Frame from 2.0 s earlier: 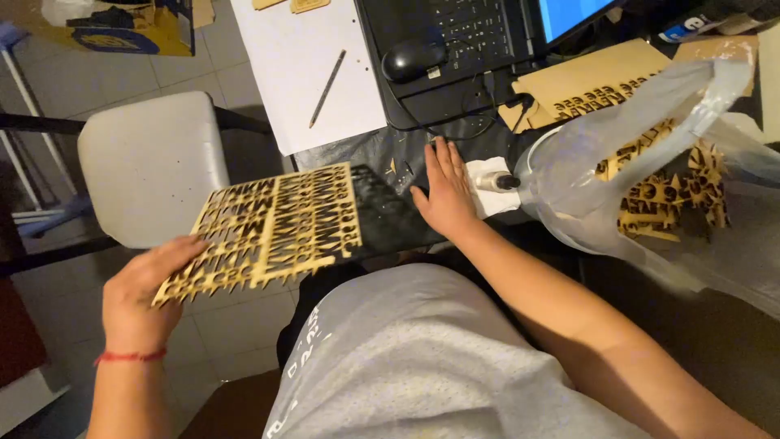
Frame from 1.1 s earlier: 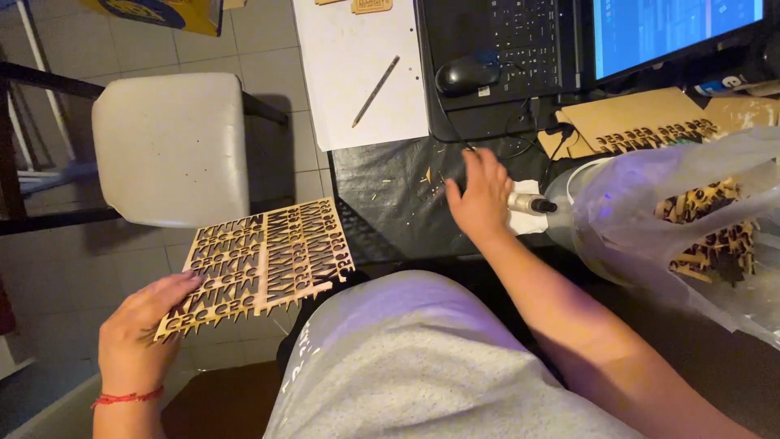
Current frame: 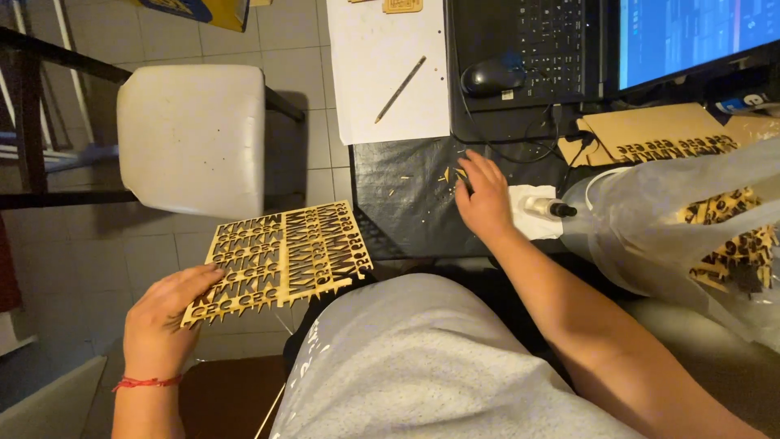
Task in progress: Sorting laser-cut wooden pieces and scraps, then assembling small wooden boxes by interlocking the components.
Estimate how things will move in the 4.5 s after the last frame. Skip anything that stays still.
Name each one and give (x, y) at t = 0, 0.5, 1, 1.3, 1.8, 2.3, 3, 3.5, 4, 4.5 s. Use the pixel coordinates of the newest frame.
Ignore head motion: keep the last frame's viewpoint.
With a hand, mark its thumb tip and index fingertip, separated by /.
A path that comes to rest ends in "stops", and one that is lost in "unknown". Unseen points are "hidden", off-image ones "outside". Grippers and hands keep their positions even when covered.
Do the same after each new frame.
laser-cut wooden sheet with letter cutouts: (280, 260) (281, 261) (282, 258) (278, 260) (279, 261) (283, 254) (283, 256) (281, 261) (296, 253) (295, 249)
bunch of tiny wood scraps: (448, 177) (405, 180) (405, 182) (405, 183) (440, 183) (440, 183) (424, 187) (412, 189) (430, 195) (447, 201)
left hand: (181, 323)/(220, 276) (174, 337)/(218, 276) (172, 333)/(218, 275) (176, 329)/(217, 276) (185, 330)/(219, 278) (196, 304)/(220, 272) (219, 286)/(223, 275) (212, 289)/(219, 272) (206, 285)/(235, 259) (195, 286)/(232, 254)
right hand: (460, 182)/(461, 160) (419, 180)/(423, 147) (379, 222)/(373, 182) (422, 210)/(410, 196) (455, 75)/(449, 76) (469, 102)/(465, 103) (410, 190)/(402, 163) (426, 217)/(416, 196) (423, 203)/(408, 190) (453, 219)/(461, 189)

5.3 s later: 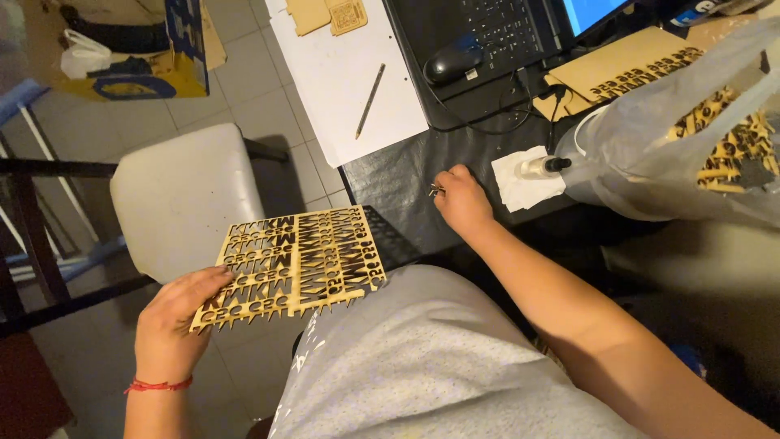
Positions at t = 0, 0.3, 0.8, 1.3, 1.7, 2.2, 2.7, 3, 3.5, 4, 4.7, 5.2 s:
laser-cut wooden sheet with letter cutouts: (295, 265) (281, 258) (290, 248) (320, 234) (345, 239) (549, 333) (653, 361) (656, 371) (647, 357) (644, 358) (655, 360) (643, 363)
bunch of tiny wood scraps: (435, 189) (436, 193) (456, 192) (777, 192) outside hidden hidden hidden hidden hidden hidden hidden
left hand: (202, 313)/(232, 278) (195, 287)/(216, 270) (198, 280)/(227, 253) (223, 260)/(257, 237) (241, 258)/(284, 239) (456, 272)/(480, 256) (464, 253)/(481, 197) (452, 228)/(460, 190) (444, 203)/(456, 197) (440, 197)/(441, 184) (479, 217)/(494, 201) (483, 217)/(493, 208)
right hand: (443, 196)/(439, 189) (443, 193)/(445, 190) (464, 178)/(468, 179) (774, 182)/outside outside (629, 433)/(583, 353) outside/(694, 414) (702, 438)/(702, 416) (680, 421)/(686, 388) (696, 431)/(692, 406) outside/(703, 414) outside/(692, 407)

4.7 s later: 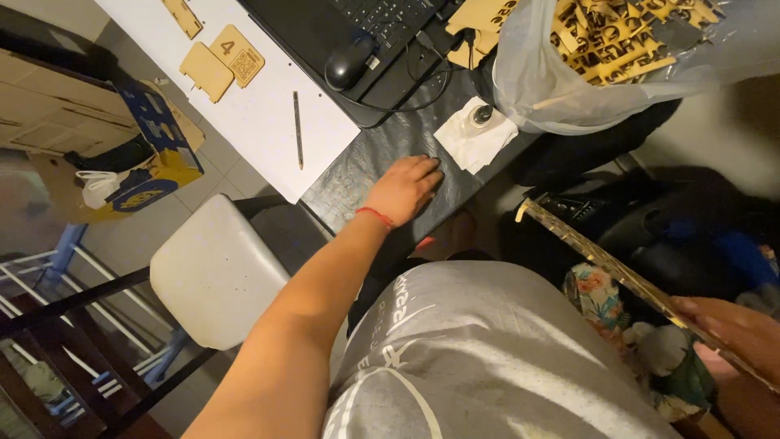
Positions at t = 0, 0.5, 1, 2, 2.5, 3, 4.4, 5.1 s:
laser-cut wooden sheet with letter cutouts: (634, 280) (629, 286) (623, 284) (619, 275) (623, 283) (645, 256) (128, 353) (112, 366)
left hand: (433, 194)/(440, 173) (434, 193)/(441, 180) (411, 194)/(411, 184) (402, 195)/(407, 183) (396, 195)/(398, 194) (399, 190)/(398, 183) (73, 413)/(99, 370) (54, 438)/(65, 389)
right hand: (751, 371)/(702, 321) (690, 369)/(692, 316) (680, 321)/(659, 312) (648, 360)/(690, 308) (653, 334)/(651, 307) (712, 302)/(700, 272) (398, 195)/(368, 183) (394, 182)/(392, 188)

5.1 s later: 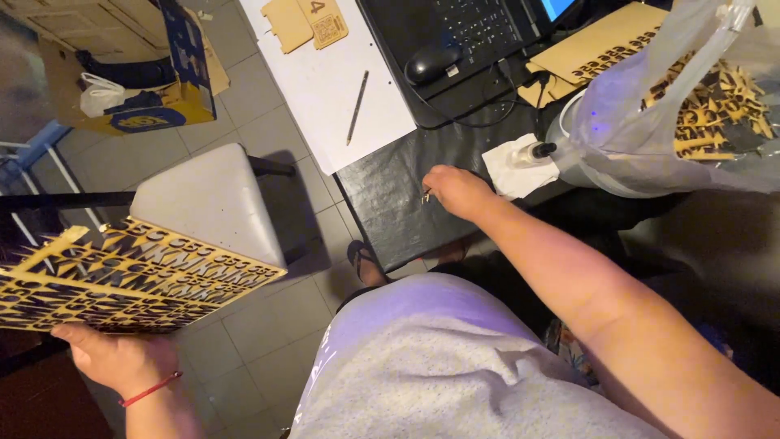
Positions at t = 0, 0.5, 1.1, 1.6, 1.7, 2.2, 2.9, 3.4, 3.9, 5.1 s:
laser-cut wooden sheet with letter cutouts: (128, 278) (159, 232) (171, 225) (121, 278) (119, 282) (122, 292) (124, 297) (122, 292) (126, 279) (140, 255)
pinch of small wood splinters: (427, 196) (651, 186) hidden hidden hidden hidden hidden hidden hidden hidden
pinch of tiny wood chips: hidden (433, 198) (433, 198) (433, 198) (426, 198) (428, 200) (430, 202) (435, 202) (433, 198) (456, 182)
left hand: (59, 334)/(69, 287) (76, 272)/(88, 225) (93, 247)/(97, 214) (32, 338)/(46, 286) (26, 343)/(40, 290) (37, 352)/(50, 304) (39, 359)/(51, 310) (31, 358)/(42, 305) (39, 341)/(46, 296) (51, 310)/(62, 268)
right hand: (437, 189)/(432, 194) (652, 169)/(652, 180) (748, 138)/(729, 140) (449, 195)/(439, 184) (440, 195)/(428, 188) (423, 224)/(407, 204) (444, 209)/(426, 191) (440, 196)/(429, 191) (446, 197)/(437, 198) (457, 186)/(456, 182)

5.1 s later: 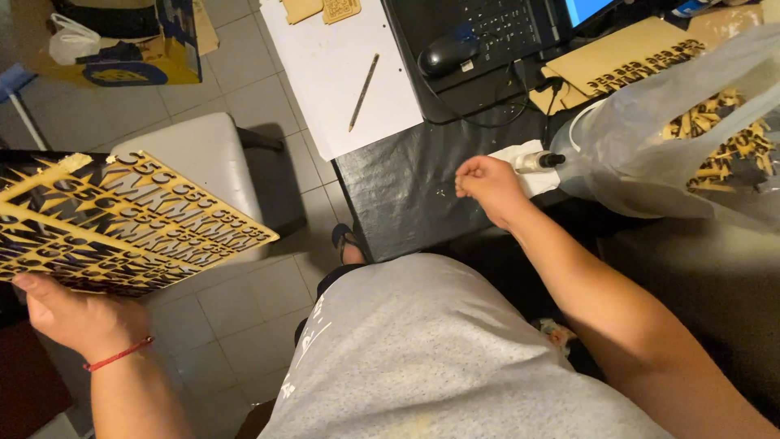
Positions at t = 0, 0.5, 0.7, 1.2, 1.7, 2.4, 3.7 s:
laser-cut wooden sheet with letter cutouts: (122, 228) (133, 217) (137, 213) (148, 203) (117, 232) (129, 221) (404, 175)
pinch of tiny wood chips: (463, 180) (767, 144) (777, 139) hidden hidden hidden hidden
right hand: (461, 183)/(460, 179) outside outside (463, 217)/(462, 199) (446, 195)/(441, 187) (447, 199)/(445, 204) (482, 198)/(474, 191)

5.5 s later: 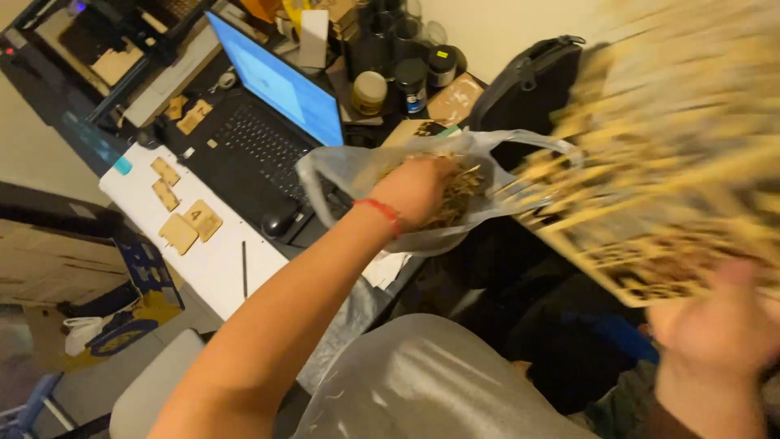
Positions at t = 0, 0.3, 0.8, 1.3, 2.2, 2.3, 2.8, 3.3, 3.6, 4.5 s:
laser-cut wooden sheet with letter cutouts: (664, 171) (529, 168) (438, 183) (611, 118) (457, 175) (467, 170) (551, 171) (633, 122) (566, 132) (651, 137)
broken wooden lattice fragment: hidden (389, 89) (316, 127) (450, 169) hidden hidden hidden hidden hidden hidden
broken wooden lattice fragment: hidden hidden hidden hidden hidden hidden hidden hidden (457, 141) (460, 182)
left hand: (428, 188)/(442, 192) (336, 81)/(407, 84) (287, 72)/(327, 141) (424, 179)/(450, 167) (395, 44)/(353, 107) (400, 42)/(363, 110) (325, 28)/(349, 56) (451, 173)/(456, 174) (439, 109)/(450, 137) (466, 167)/(440, 187)
right hand: (736, 266)/(757, 196) (572, 224)/(577, 194) (490, 210)/(473, 171) (684, 136)/(655, 75) (501, 224)/(490, 203) (511, 219)/(501, 196) (580, 212)/(570, 174) (671, 165)/(687, 110) (574, 191)/(577, 162) (712, 145)/(688, 79)

